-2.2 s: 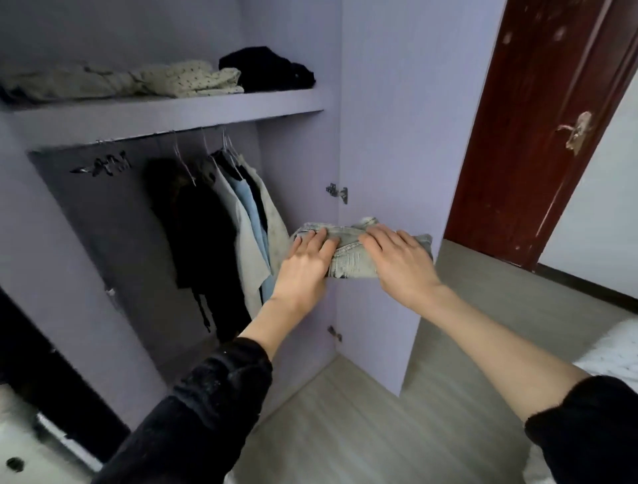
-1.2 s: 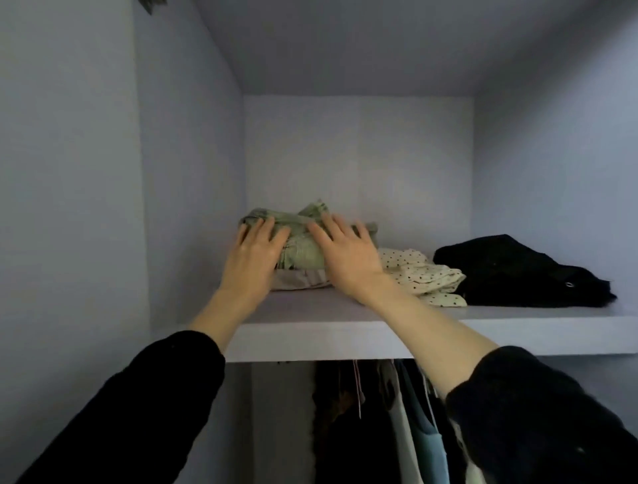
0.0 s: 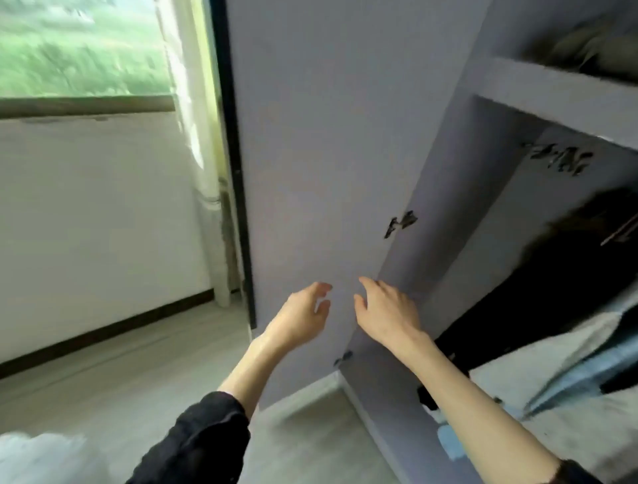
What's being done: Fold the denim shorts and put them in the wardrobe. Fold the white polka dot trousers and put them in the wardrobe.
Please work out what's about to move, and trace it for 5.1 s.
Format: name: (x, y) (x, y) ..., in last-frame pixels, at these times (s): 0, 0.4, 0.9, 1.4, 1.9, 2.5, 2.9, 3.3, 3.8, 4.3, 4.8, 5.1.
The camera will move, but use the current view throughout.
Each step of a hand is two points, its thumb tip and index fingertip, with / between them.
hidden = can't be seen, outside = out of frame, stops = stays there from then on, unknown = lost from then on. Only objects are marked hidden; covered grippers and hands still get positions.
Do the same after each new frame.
left hand: (324, 299)/(330, 284) (52, 428)/(70, 413) outside outside unknown
right hand: (357, 291)/(360, 278) (102, 392)/(114, 372) outside outside unknown

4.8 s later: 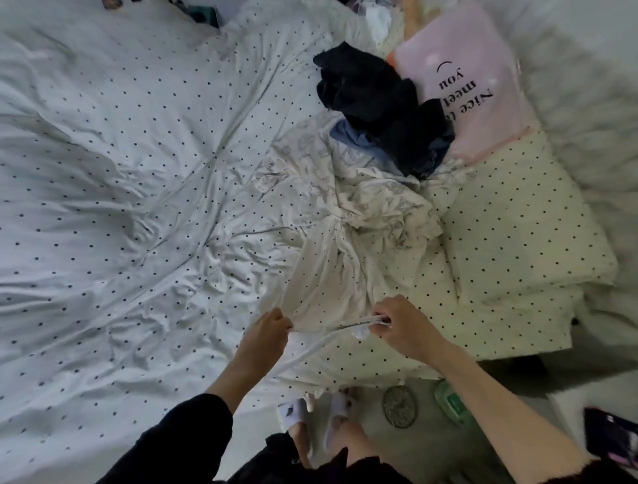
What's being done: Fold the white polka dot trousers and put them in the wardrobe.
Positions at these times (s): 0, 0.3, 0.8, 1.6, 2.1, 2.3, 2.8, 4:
white polka dot trousers: (329, 289) (348, 266) (384, 59) outside (457, 46) (454, 44) outside (372, 86)
left hand: (283, 324)/(292, 322) (277, 235)/(281, 229) outside unknown
right hand: (372, 322)/(382, 327) (406, 225)/(430, 233) unknown

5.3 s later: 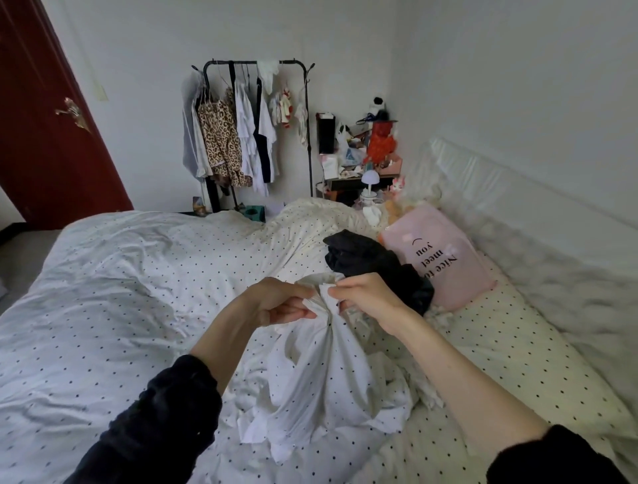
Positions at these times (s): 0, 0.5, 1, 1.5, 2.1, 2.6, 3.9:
white polka dot trousers: (324, 374) (330, 378) (351, 348) (371, 331) (353, 297) (342, 174) (210, 201)
left hand: (319, 295)/(314, 302) (330, 293)/(333, 298) (326, 282)/(331, 217) (336, 258)/(332, 234) (332, 162)/(308, 154) outside (85, 36)/(83, 52)
right hand: (329, 293)/(331, 300) (341, 311)/(331, 299) (384, 243)/(369, 233) (406, 216)/(394, 203) (401, 180)/(399, 163) (400, 10)/(394, 26) (193, 62)/(207, 58)

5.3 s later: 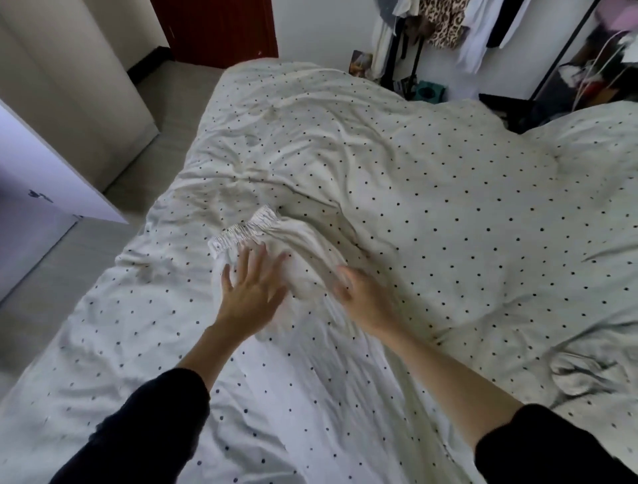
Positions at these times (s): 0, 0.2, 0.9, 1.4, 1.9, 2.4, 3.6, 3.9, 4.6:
white polka dot trousers: (324, 359) (331, 385) (372, 420) outside outside outside outside outside outside
left hand: (287, 282)/(281, 247) (291, 301)/(288, 271) outside outside outside outside outside outside outside
right hand: (336, 282)/(337, 264) (357, 337)/(358, 313) outside outside outside outside outside outside outside

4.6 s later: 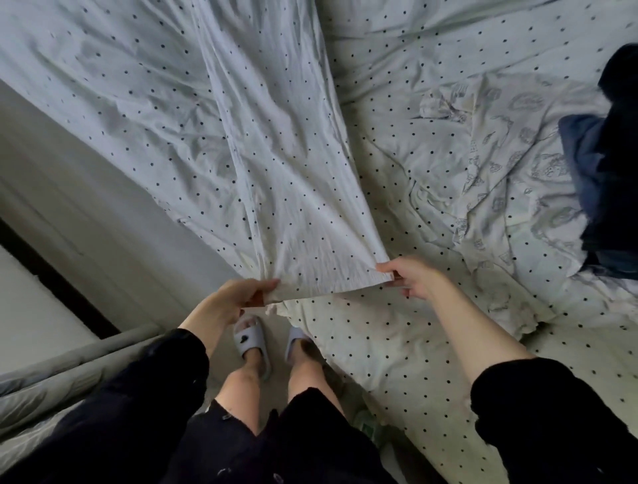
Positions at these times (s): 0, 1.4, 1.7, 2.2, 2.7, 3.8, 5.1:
white polka dot trousers: (284, 135) (268, 84) (266, 87) (267, 106) (260, 71) (269, 117) (272, 125)
left hand: (284, 282)/(272, 291) (243, 185)/(255, 167) (238, 215)/(258, 193) (251, 233)/(256, 238) (258, 147)/(249, 114) (241, 199)/(246, 207) (250, 152)/(247, 156)
right hand: (374, 271)/(379, 271) (338, 173)/(331, 148) (340, 190)/(327, 175) (361, 218)/(356, 227) (316, 141)/(309, 110) (341, 186)/(343, 195) (323, 156)/(327, 153)

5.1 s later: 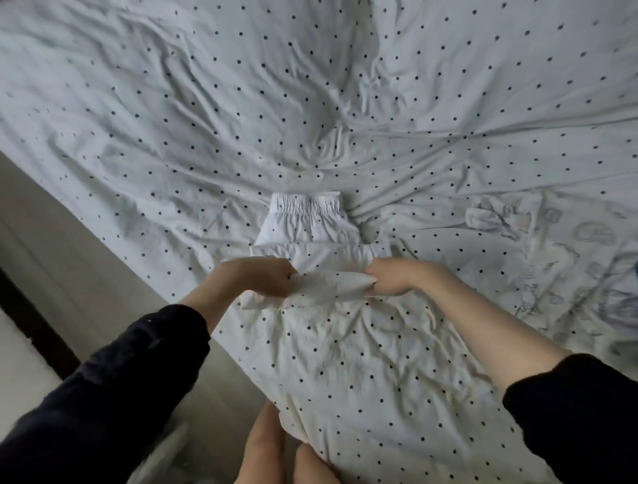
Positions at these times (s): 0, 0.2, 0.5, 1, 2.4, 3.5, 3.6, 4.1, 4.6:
white polka dot trousers: (311, 254) (319, 228) (313, 198) (314, 196) (305, 185) hidden hidden hidden hidden
left hand: (284, 286)/(281, 294) (277, 207)/(284, 198) (302, 256)/(302, 207) (305, 245)/(303, 197) (270, 206)/(304, 178) unknown
right hand: (366, 289)/(373, 291) (361, 222)/(362, 210) (320, 239)/(329, 193) (323, 243)/(338, 189) (325, 217)/(322, 177) unknown

